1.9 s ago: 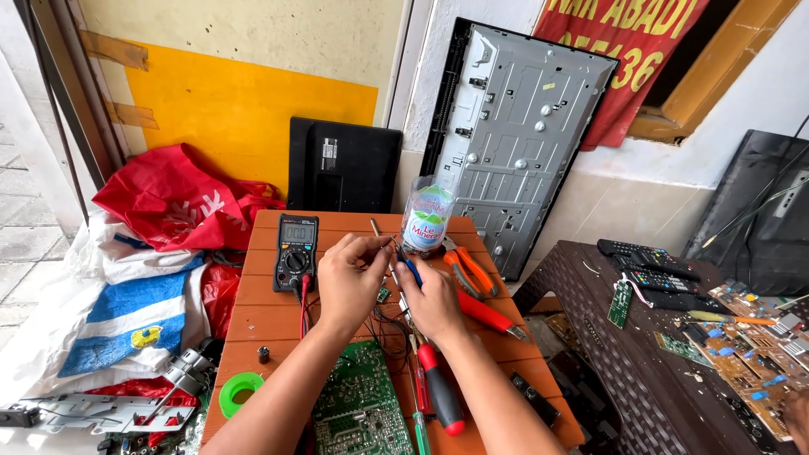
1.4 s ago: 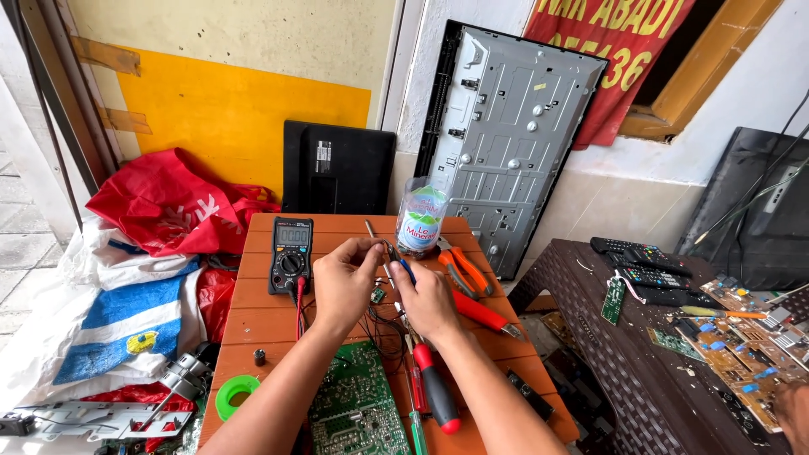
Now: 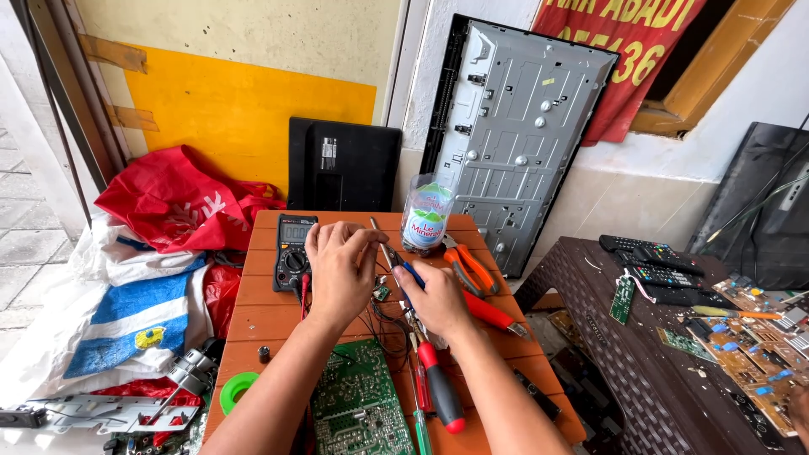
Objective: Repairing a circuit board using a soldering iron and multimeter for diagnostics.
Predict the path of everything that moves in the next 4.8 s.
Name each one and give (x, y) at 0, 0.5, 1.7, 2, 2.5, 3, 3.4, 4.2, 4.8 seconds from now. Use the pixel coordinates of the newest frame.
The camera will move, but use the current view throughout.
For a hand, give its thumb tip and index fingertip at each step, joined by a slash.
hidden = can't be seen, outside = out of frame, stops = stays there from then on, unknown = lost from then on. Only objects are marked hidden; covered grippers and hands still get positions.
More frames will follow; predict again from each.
blue-handled wire cutters: (407, 270) (408, 270) (407, 279) (402, 282) (409, 286) (409, 289) (415, 288) (415, 296) (408, 297)
left hand: (374, 243)/(382, 241) (375, 240)/(381, 238) (385, 248)/(392, 241) (387, 247)/(396, 239) (392, 252)/(400, 242) (390, 253)/(400, 236) (391, 255)/(401, 238) (388, 251)/(388, 251) (383, 253)/(379, 259)
right hand: (400, 267)/(409, 294) (399, 266)/(418, 292) (401, 265)/(411, 292) (403, 266)/(407, 300) (411, 262)/(417, 300) (411, 263)/(420, 300) (416, 262)/(424, 300) (414, 268)/(424, 304) (406, 271)/(419, 304)

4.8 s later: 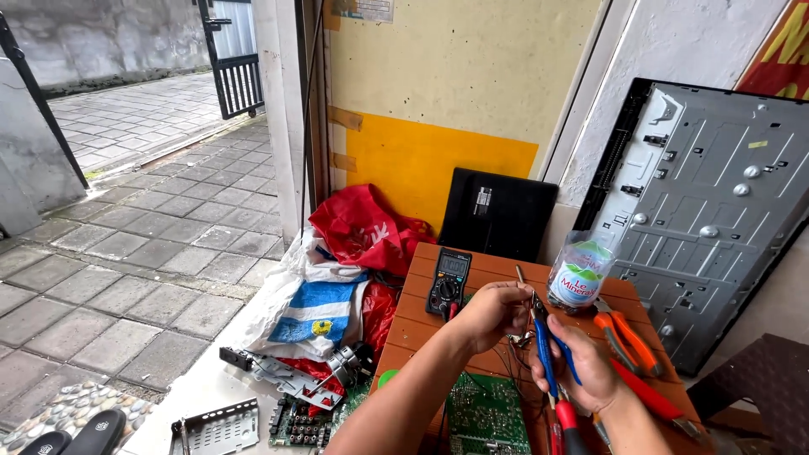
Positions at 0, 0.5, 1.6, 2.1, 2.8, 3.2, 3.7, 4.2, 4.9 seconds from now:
blue-handled wire cutters: (549, 344) (546, 343) (555, 304) (541, 304) (543, 302) (552, 299) (552, 299) (565, 302) (547, 311)
thin red and black wire: (526, 301) (516, 290) (530, 286) (527, 284) (526, 280) (529, 275) (531, 275) (525, 279) (532, 291)
left hand: (530, 295)/(526, 300) (511, 271)/(515, 279) (530, 277)/(535, 286) (527, 274)/(530, 285) (522, 278)/(520, 290) (525, 275)/(524, 286) (529, 280)/(530, 288) (518, 278)/(527, 284) (532, 286)/(542, 299)
right hand: (550, 317)/(559, 354) (551, 316)/(558, 352) (551, 310)/(539, 317) (543, 317)/(540, 333) (547, 306)/(546, 332) (550, 302)/(550, 328) (556, 302)/(545, 324) (571, 303)/(560, 323) (548, 310)/(543, 334)

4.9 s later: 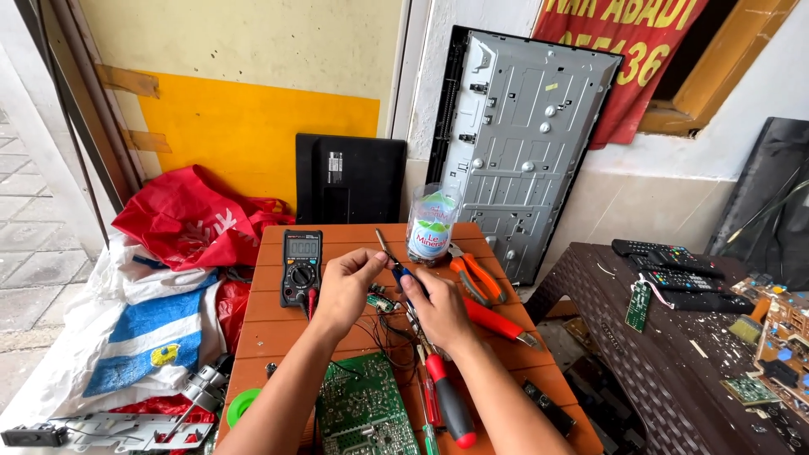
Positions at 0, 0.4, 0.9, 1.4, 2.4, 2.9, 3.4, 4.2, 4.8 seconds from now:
blue-handled wire cutters: (404, 276) (408, 273) (419, 271) (451, 263) (438, 275) (433, 288) (427, 293) stops
thin red and black wire: (386, 259) (385, 259) (388, 261) (397, 265) (394, 262) (387, 265) (391, 269) (401, 266) (405, 271)
left hand: (384, 255)/(396, 266) (381, 256)/(391, 269) (384, 258)/(394, 270) (408, 272)/(419, 281) (389, 263)/(396, 263) (384, 264)/(390, 263) (388, 272)/(392, 272) (393, 275)/(393, 273) (399, 276)/(395, 274)
right hand: (405, 275)/(405, 299) (406, 277)/(409, 302) (408, 277)/(420, 303) (453, 241)/(441, 274) (418, 283)/(427, 286) (418, 295)/(433, 272) (416, 298)/(423, 290) (414, 275)/(412, 261) (416, 272)/(411, 261)

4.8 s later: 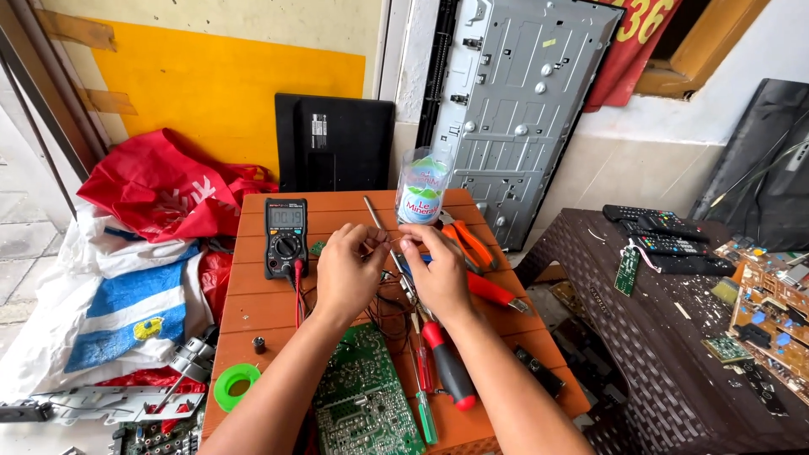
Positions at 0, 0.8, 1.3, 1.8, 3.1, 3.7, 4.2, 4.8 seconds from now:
thin red and black wire: (392, 240) (397, 241) (398, 246) (390, 239) (370, 286) (367, 278) (377, 272) (365, 278)
orange and black soldering iron: hidden hidden hidden hidden outside (37, 358) (305, 253) (385, 257)
left hand: (386, 245)/(382, 243) (387, 250)/(386, 245) (390, 252)/(390, 247) (392, 242)/(390, 235) outside (84, 415)/(93, 407) (313, 303)/(321, 303) (370, 292)/(359, 296)
right hand: (403, 241)/(398, 229) (412, 236)/(406, 228) (412, 235)/(409, 243) (385, 256)/(381, 248) (375, 270)/(371, 272) (369, 274)/(360, 278) (375, 267)/(374, 259) (371, 274)/(373, 294)

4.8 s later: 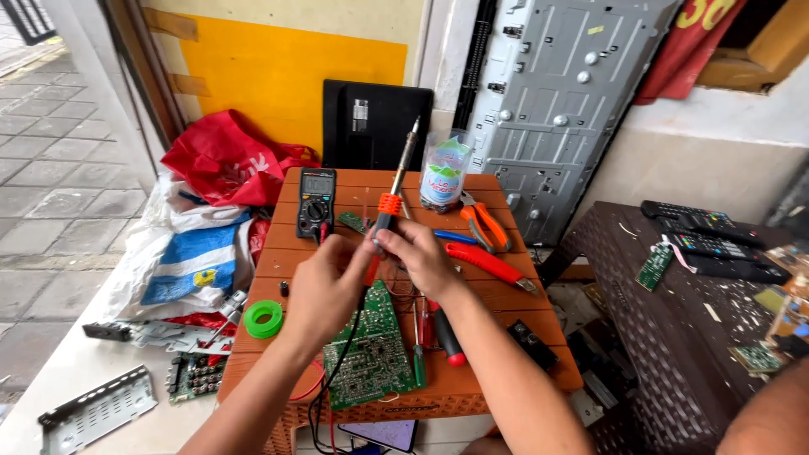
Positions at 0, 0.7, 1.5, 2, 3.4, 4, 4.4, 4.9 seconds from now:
thin red and black wire: (369, 234) (302, 233) (100, 331) (10, 235) (242, 321) outside (222, 454) (225, 444)
orange and black soldering iron: (386, 215) (486, 247) (434, 293) (439, 306) (278, 281) (372, 332) (393, 360) (372, 369)
left hand: (371, 244)/(364, 251) (268, 212)/(276, 223) outside (13, 301)/(14, 301) (252, 320)/(249, 320) (210, 335)/(220, 341) (243, 358)/(240, 373) (245, 353)/(240, 370)
right hand: (369, 225)/(371, 244) (477, 263)/(449, 259) (446, 330)/(424, 311) (438, 352)/(443, 326) (272, 340)/(247, 306) (391, 372)/(391, 328) (415, 373)/(408, 349) (394, 376)/(386, 358)

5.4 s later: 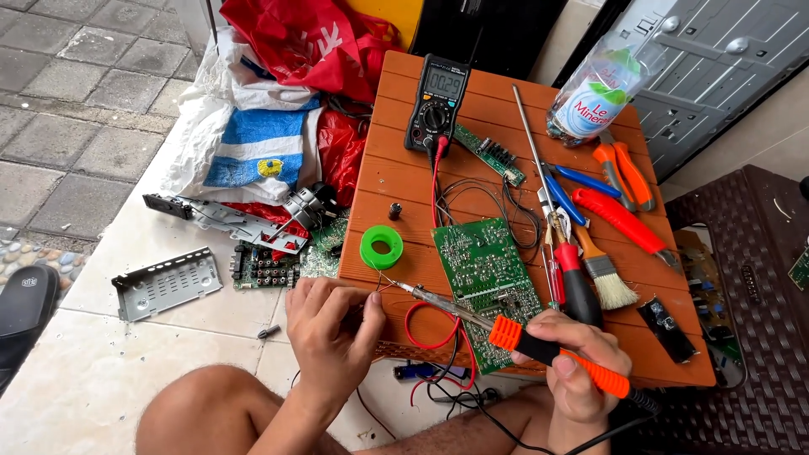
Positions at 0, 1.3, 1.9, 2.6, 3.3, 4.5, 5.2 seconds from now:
orange and black soldering iron: (518, 337) (514, 338) (511, 339) (507, 339) (503, 338) stops
right hand: (558, 357)/(532, 329) (552, 357)/(525, 326) (549, 358)/(521, 329) (544, 357)/(519, 330) (537, 358)/(515, 328) (532, 357)/(513, 326) (528, 357)/(509, 325)

